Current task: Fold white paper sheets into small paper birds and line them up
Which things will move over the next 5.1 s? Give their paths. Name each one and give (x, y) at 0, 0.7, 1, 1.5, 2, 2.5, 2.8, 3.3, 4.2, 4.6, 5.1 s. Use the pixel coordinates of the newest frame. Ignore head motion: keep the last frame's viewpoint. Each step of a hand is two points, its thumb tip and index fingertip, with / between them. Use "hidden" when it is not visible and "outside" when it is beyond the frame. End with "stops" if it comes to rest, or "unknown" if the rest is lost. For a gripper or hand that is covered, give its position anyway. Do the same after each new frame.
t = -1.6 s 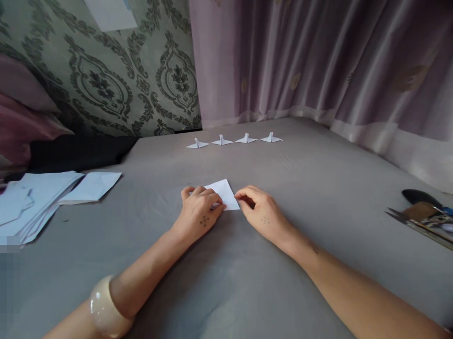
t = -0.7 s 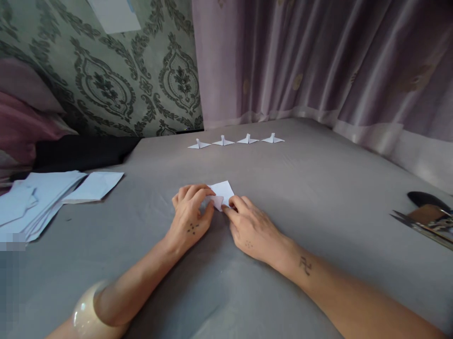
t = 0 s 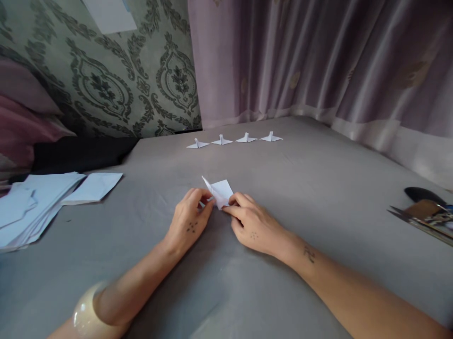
left hand: (211, 201)/(211, 200) (221, 210)/(227, 211) (220, 211)/(228, 211) (219, 213)/(229, 214) (220, 215)/(231, 210) (213, 216)/(233, 208) (213, 216)/(232, 208) (216, 209)/(223, 198) (218, 208)/(219, 202) (219, 208)/(215, 202) (214, 207)/(221, 208)
right hand: (238, 217)/(220, 213) (241, 210)/(228, 211) (234, 198)/(231, 210) (235, 202)/(236, 211) (239, 204)/(242, 212) (236, 209)/(224, 211) (237, 209)/(222, 203) (228, 221)/(217, 216) (244, 196)/(239, 193) (231, 205)/(228, 200) (240, 200)/(228, 199)

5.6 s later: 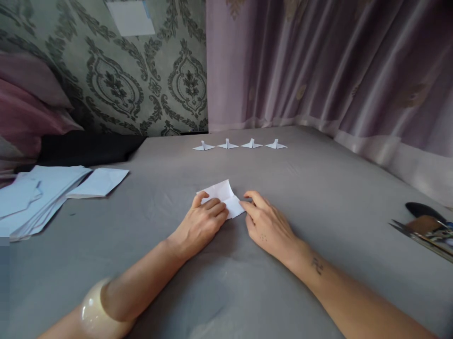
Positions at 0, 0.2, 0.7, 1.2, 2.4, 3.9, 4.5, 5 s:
left hand: (222, 214)/(226, 218) (220, 213)/(226, 218) (225, 214)/(225, 217) (230, 211)/(225, 217) (230, 209)/(237, 213) (227, 211)/(242, 212) (228, 213)/(242, 213) (227, 208)/(237, 200)
right hand: (253, 214)/(239, 209) (255, 211)/(242, 207) (244, 216)/(239, 215) (243, 211)/(240, 214) (254, 210)/(248, 210) (249, 209)/(247, 214) (258, 211)/(248, 213) (252, 213)/(234, 213)

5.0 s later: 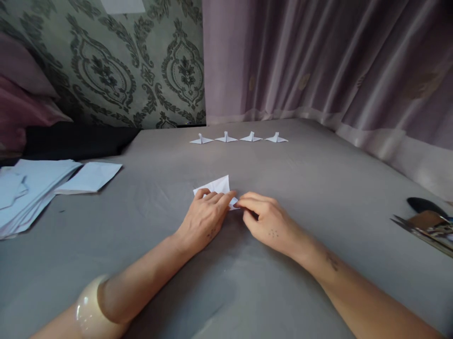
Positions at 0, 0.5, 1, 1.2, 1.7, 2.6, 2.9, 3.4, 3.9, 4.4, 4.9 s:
partly folded white paper: (219, 189) (219, 193) (221, 193) (221, 193) (223, 194) (222, 193) (225, 191) (228, 192) stops
left hand: (225, 204)/(236, 196) (209, 211)/(215, 207) (215, 213)/(222, 210) (214, 210)/(221, 209) (219, 200)/(222, 184) (217, 214)/(217, 217) (219, 212)/(225, 208) (222, 215)/(231, 210) (223, 217)/(228, 215) (223, 219)/(229, 211) (224, 218)/(226, 216)
right hand: (251, 209)/(233, 209) (247, 219)/(229, 217) (249, 218)/(229, 215) (249, 219)/(231, 217) (247, 219)/(225, 213) (247, 220)/(227, 212) (247, 221)/(229, 216) (251, 219)/(231, 220) (247, 204)/(249, 219) (245, 204)/(246, 214) (248, 205)/(242, 203)

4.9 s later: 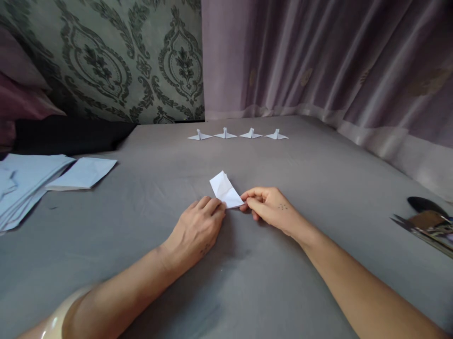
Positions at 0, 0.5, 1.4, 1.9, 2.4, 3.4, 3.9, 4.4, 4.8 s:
left hand: (221, 216)/(224, 214) (220, 216)/(224, 213) (222, 218)/(229, 212) (223, 218)/(229, 211) (218, 219)/(222, 217) (205, 195)/(208, 185) (211, 191)/(214, 174) (209, 202)/(222, 203) (205, 207)/(218, 212)
right hand: (247, 203)/(240, 202) (238, 200)/(238, 202) (245, 203)/(241, 199) (250, 199)/(246, 196) (247, 213)/(232, 215) (235, 222)/(230, 218) (250, 213)/(242, 218) (253, 204)/(243, 194) (249, 209)/(234, 200)

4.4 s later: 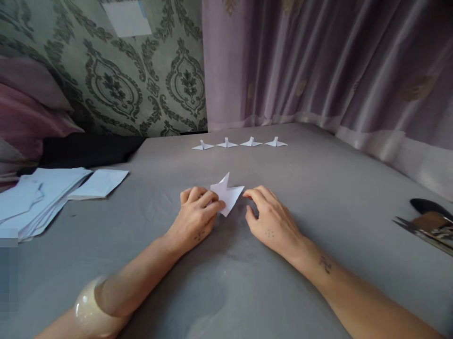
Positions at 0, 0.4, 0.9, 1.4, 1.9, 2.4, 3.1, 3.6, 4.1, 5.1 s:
left hand: (212, 207)/(224, 208) (209, 212)/(221, 216) (216, 215)/(225, 213) (221, 208)/(224, 210) (223, 205)/(220, 208) (226, 205)/(222, 206) (213, 203)/(217, 204) (221, 204)/(213, 199) (223, 213)/(233, 209) (223, 213)/(230, 210)
right hand: (254, 208)/(244, 199) (250, 213)/(236, 205) (247, 215)/(238, 213) (243, 211)/(241, 216) (242, 208)/(242, 213) (254, 199)/(246, 199) (237, 218)/(230, 218) (235, 218)/(227, 211) (239, 219)/(228, 214) (239, 204)/(242, 214)

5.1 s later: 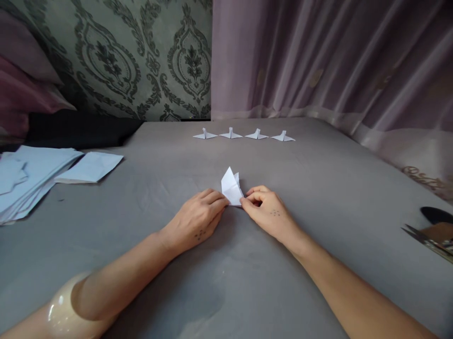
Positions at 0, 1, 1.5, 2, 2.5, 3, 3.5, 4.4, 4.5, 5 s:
partly folded white paper: (232, 188) (233, 188) (232, 188) (233, 190) (232, 189) (226, 188) (223, 192) stops
left hand: (224, 209)/(232, 206) (220, 213)/(241, 206) (222, 211)/(232, 206) (213, 207)/(226, 207) (214, 204)/(225, 208) (216, 205)/(230, 206) (219, 206)/(226, 209) (227, 206)/(224, 212) (228, 205)/(225, 212) (230, 204)/(225, 213)
right hand: (242, 200)/(244, 211) (250, 209)/(235, 209) (250, 210)/(236, 204) (255, 215)/(241, 214) (259, 213)/(252, 217) (233, 206)/(232, 197) (248, 205)/(239, 205) (244, 211)/(241, 215) (244, 211)/(242, 215) (254, 210)/(245, 210)

